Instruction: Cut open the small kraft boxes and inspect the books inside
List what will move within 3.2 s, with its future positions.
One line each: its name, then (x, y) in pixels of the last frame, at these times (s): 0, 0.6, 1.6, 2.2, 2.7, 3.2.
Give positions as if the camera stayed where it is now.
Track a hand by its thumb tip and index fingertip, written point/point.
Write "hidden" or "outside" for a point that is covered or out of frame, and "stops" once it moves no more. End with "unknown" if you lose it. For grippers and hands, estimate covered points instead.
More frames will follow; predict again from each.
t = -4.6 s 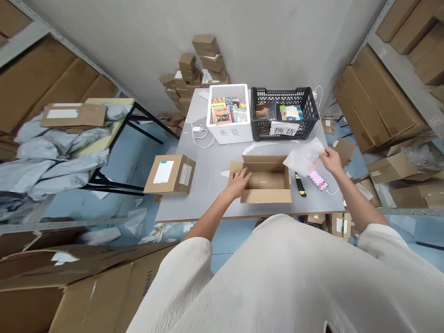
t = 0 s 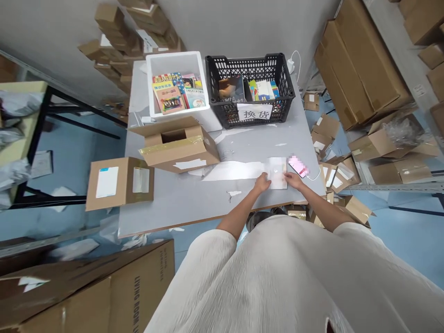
translucent white wrapping bag: (277, 173) (269, 172) (255, 175) (256, 176) (262, 176) (261, 175)
left hand: (271, 182)/(268, 175) (266, 183)/(266, 176) (263, 187)/(267, 181) (252, 189)/(257, 183) (250, 193)/(254, 185) (253, 192)/(261, 185)
right hand: (285, 178)/(283, 176) (277, 178)/(277, 173) (261, 168)/(258, 174) unknown

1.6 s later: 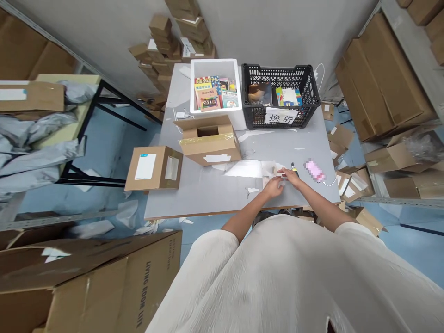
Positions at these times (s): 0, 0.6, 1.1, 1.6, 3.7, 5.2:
translucent white wrapping bag: (275, 174) (275, 175) (280, 175) (279, 175) (272, 175) (256, 172)
small peach picture book: hidden hidden (273, 175) (272, 174) (295, 175) (285, 172)
left hand: (281, 186)/(285, 181) (270, 187)/(274, 182) (267, 191)/(271, 184) (270, 191)/(277, 185) (275, 184)/(272, 175) (249, 171)/(255, 167)

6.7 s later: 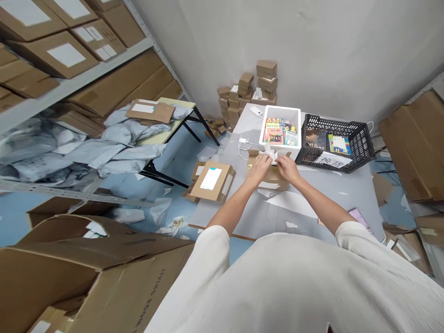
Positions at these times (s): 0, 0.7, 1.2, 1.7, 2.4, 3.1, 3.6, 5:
translucent white wrapping bag: (272, 156) (270, 167) (272, 161) stops
small peach picture book: (330, 213) (330, 213) (330, 213) (329, 213) (327, 211) (320, 214) (318, 206) (316, 217)
left hand: (267, 162)/(272, 163) (265, 170)/(270, 163) (280, 180)/(285, 175) (309, 208)/(316, 207) (319, 227)/(320, 219) (309, 226)/(312, 212) (309, 216)/(311, 208) (311, 235)/(311, 222)
right hand: (278, 163)/(273, 163) (272, 174)/(270, 165) (294, 181)/(292, 176) (326, 216)/(322, 211) (327, 225)/(324, 219) (321, 225)/(319, 215) (320, 227)/(318, 220) (319, 224)/(316, 221)

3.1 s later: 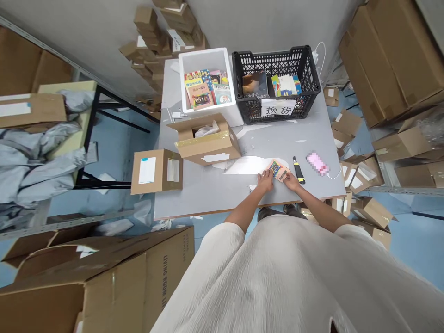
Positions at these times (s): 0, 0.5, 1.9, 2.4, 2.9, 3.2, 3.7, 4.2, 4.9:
small peach picture book: (279, 170) (273, 163) (274, 174) (279, 173) (267, 174) (267, 175) (271, 174) (272, 172) (266, 173)
left hand: (271, 184)/(273, 170) (268, 175)/(271, 167) (273, 191)/(274, 179) (278, 186)/(281, 175) (261, 181)/(260, 171) (264, 187)/(265, 175) (268, 186)/(269, 176) (260, 175)/(262, 169) (260, 181)/(261, 176)
right hand: (282, 179)/(281, 171) (282, 182)/(281, 175) (280, 179)/(278, 177) (282, 176)/(283, 176) (276, 179)/(275, 178) (276, 180)/(275, 178) (275, 180)/(276, 179) (276, 174)/(277, 176) (273, 180)/(272, 179)

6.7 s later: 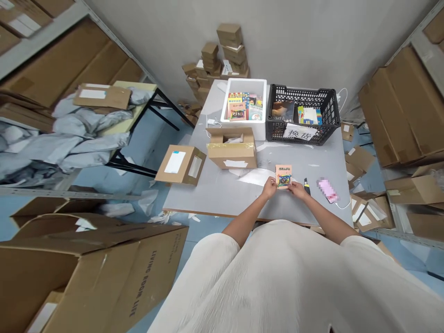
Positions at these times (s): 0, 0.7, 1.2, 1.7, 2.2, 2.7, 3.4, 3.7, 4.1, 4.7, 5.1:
open kraft box with tape: (232, 150) (232, 150) (233, 149) (236, 151) (240, 154) (255, 169) (225, 178) (161, 181) (114, 191) (169, 206) (169, 206)
small peach picture book: (284, 177) (257, 124) (257, 115) stops
left hand: (279, 182)/(276, 181) (246, 147)/(247, 137) (232, 146)/(238, 140) (221, 154)/(215, 142) (224, 163)/(214, 150) (239, 182)/(229, 168) (204, 203)/(189, 192) (139, 214)/(112, 206) (97, 232)/(58, 227) (135, 209)/(115, 197) (165, 192)/(159, 179)
right hand: (285, 185)/(287, 185) (260, 132)/(263, 131) (256, 134)/(258, 132) (252, 146)/(255, 144) (253, 158)/(255, 156) (272, 177)/(273, 170) (241, 189)/(247, 171) (179, 191)/(188, 170) (134, 197)/(140, 173) (162, 186)/(165, 176) (182, 186)/(187, 177)

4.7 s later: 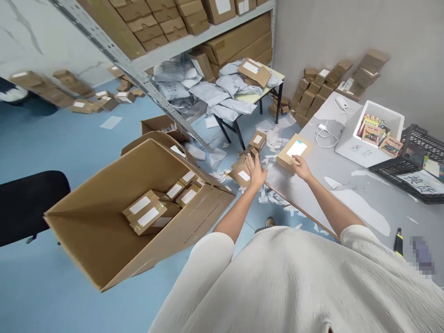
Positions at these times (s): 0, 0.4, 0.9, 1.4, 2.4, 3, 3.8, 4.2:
sealed kraft box with white and teal label: (295, 153) (295, 153) (299, 157) (328, 174) (361, 202) (358, 205) (362, 206) (370, 204)
left hand: (264, 169)/(257, 154) (280, 167)/(279, 154) (289, 167)/(288, 162) (315, 182)/(316, 177) (349, 209)/(351, 202) (362, 196)/(369, 189) (356, 196)/(354, 184) (369, 187)/(360, 177)
right hand: (290, 163)/(289, 155) (295, 169)/(296, 164) (303, 173)/(309, 165) (329, 192)/(336, 183) (369, 223)/(371, 215) (368, 225)/(369, 219) (381, 214)/(387, 207) (404, 212)/(404, 210)

